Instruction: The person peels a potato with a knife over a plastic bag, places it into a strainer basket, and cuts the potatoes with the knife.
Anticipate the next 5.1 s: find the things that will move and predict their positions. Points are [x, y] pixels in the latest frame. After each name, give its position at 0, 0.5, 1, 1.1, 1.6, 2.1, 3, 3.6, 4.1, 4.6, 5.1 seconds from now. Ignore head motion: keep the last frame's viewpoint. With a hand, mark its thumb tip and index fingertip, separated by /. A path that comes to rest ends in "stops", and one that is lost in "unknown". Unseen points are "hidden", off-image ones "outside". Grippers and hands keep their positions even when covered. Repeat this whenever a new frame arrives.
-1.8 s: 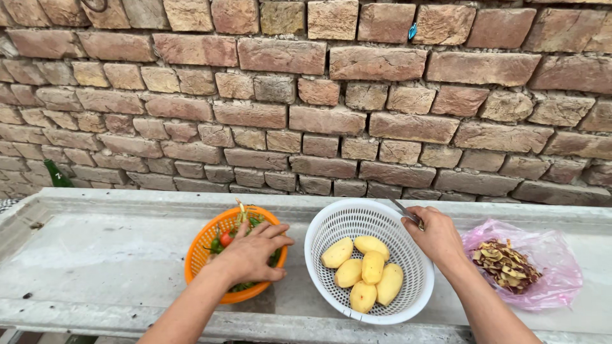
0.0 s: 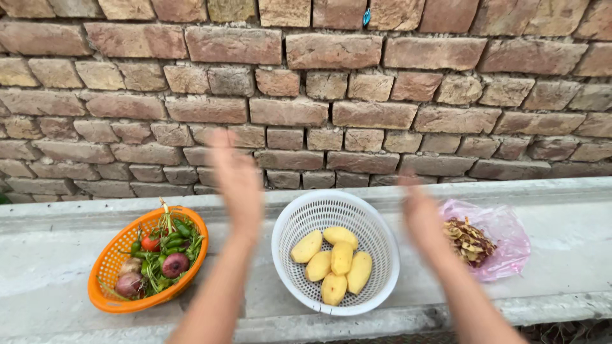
small kitchen knife: [408, 177] [348, 208] [355, 210] [356, 209] [363, 202] [377, 202] [350, 202] [364, 194] [367, 192] [359, 195] [345, 199]
long peeled potato: [360, 272] [360, 272] [360, 272] [360, 272] [362, 281] [375, 260] [337, 214] [363, 215] [373, 220] [373, 223] [363, 225]
left hand: [267, 159]/[275, 145] [318, 215]/[326, 198] [321, 239]/[334, 227] [329, 237]/[342, 225] [361, 266]/[359, 251] [376, 277]/[365, 250] [325, 200]/[322, 191] [347, 205]/[348, 187] [342, 193]/[359, 186] [331, 190]/[361, 190] [320, 191]/[350, 194]
right hand: [394, 199]/[390, 194] [383, 220]/[367, 200] [379, 230]/[363, 209] [380, 229]/[364, 208] [378, 227]/[370, 204] [388, 217]/[377, 194] [354, 217]/[351, 205] [354, 234]/[360, 207] [354, 245]/[365, 210] [349, 254]/[370, 215] [343, 253]/[364, 224]

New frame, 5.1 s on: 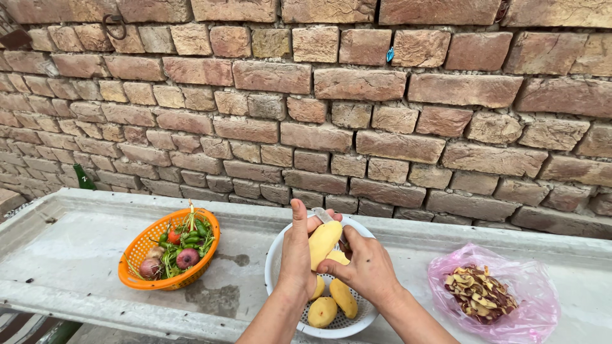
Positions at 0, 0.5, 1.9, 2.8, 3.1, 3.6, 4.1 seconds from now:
small kitchen knife: [328, 219] [319, 223] [322, 238] [348, 224] [351, 226] [406, 233] [510, 258]
long peeled potato: [324, 243] [320, 242] [320, 232] [312, 247] [317, 269] stops
left hand: [291, 204]/[334, 215] [289, 205]/[326, 215] [303, 218]/[313, 209] [318, 245]/[312, 220] [326, 247]/[324, 231] [386, 226]/[384, 221] [477, 273]/[466, 261]
right hand: [314, 270]/[346, 248] [309, 271]/[340, 250] [336, 242]/[345, 272] [358, 241]/[357, 228] [364, 242]/[361, 229] [418, 248]/[415, 236] [513, 266]/[511, 254]

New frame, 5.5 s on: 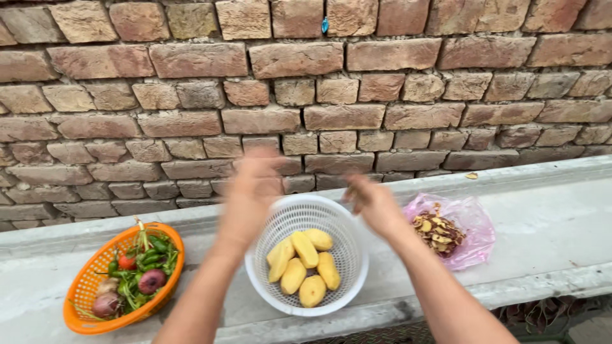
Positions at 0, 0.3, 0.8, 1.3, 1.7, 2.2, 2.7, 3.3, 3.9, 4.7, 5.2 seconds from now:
small kitchen knife: [350, 192] [332, 198] [326, 203] [324, 209] [321, 207] [309, 205] [307, 200] [299, 204] [308, 209] [304, 200] [298, 198]
long peeled potato: [304, 248] [306, 254] [309, 260] [310, 265] [287, 223] [285, 216] [295, 216] [293, 214] stops
left hand: [283, 187]/[283, 166] [305, 246]/[307, 224] [298, 276]/[306, 245] [298, 271]/[305, 253] [280, 227]/[285, 215] [270, 220]/[283, 217] [280, 220]/[293, 219] [279, 217]/[289, 217] [277, 217]/[287, 215] [283, 217]/[295, 215] [283, 215]/[294, 213]
right hand: [354, 195]/[349, 174] [338, 215]/[334, 195] [333, 224]/[330, 203] [325, 225]/[328, 208] [309, 233]/[321, 225] [293, 230]/[313, 228] [300, 221]/[304, 218] [301, 216]/[318, 238] [290, 228]/[307, 225] [294, 222]/[304, 223] [295, 219]/[304, 228]

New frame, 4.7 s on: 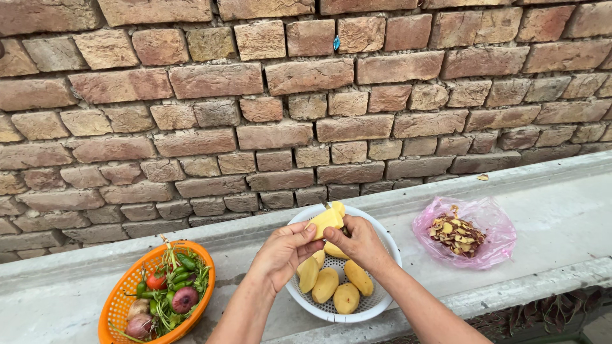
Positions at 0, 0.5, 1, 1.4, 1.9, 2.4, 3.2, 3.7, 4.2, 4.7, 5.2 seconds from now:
small kitchen knife: [330, 209] [323, 208] [320, 210] [320, 214] [333, 217] [328, 212] [324, 213] [325, 211] [318, 214] stops
right hand: [324, 232]/[330, 232] [324, 228]/[330, 237] [323, 226]/[334, 243] [325, 222]/[339, 248] [320, 233]/[333, 236] [319, 235]/[325, 231] [317, 250]/[332, 219] [316, 245]/[326, 231] [317, 231]/[324, 232] [319, 226]/[330, 238] [321, 224]/[335, 243]

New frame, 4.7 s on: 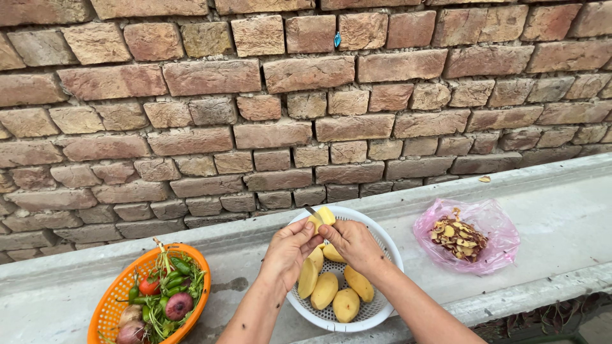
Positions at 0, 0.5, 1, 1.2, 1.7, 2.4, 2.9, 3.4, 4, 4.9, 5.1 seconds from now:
small kitchen knife: [317, 215] [316, 213] [324, 215] [329, 216] [326, 211] [321, 212] [317, 217] [332, 216] [326, 213] [316, 214] [312, 219]
right hand: [320, 228]/[331, 239] [322, 225]/[336, 244] [321, 232]/[333, 241] [317, 237]/[340, 237] [317, 241]/[332, 233] [319, 234]/[326, 232] [322, 228]/[331, 244] [316, 242]/[336, 235] [316, 241]/[329, 231] [317, 234]/[324, 236] [318, 232]/[332, 244]

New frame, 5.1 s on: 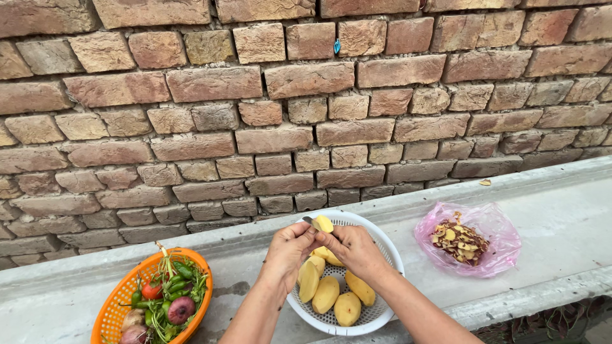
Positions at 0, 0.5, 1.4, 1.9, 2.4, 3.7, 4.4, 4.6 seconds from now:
small kitchen knife: [313, 223] [347, 218] [342, 245] stops
long peeled potato: [323, 225] [328, 241] stops
left hand: [314, 229]/[320, 227] [306, 229]/[302, 209] [320, 257]/[320, 235] [320, 257]/[320, 239] [328, 259]/[324, 241] [325, 253]/[322, 243] [325, 261]/[322, 247] [326, 263]/[321, 248]
right hand: [319, 236]/[333, 248] [340, 224]/[346, 224] [364, 246]/[343, 221] [365, 249]/[339, 226] [369, 253]/[340, 231] [366, 248]/[342, 226] [367, 253]/[344, 235] [367, 253]/[344, 237]

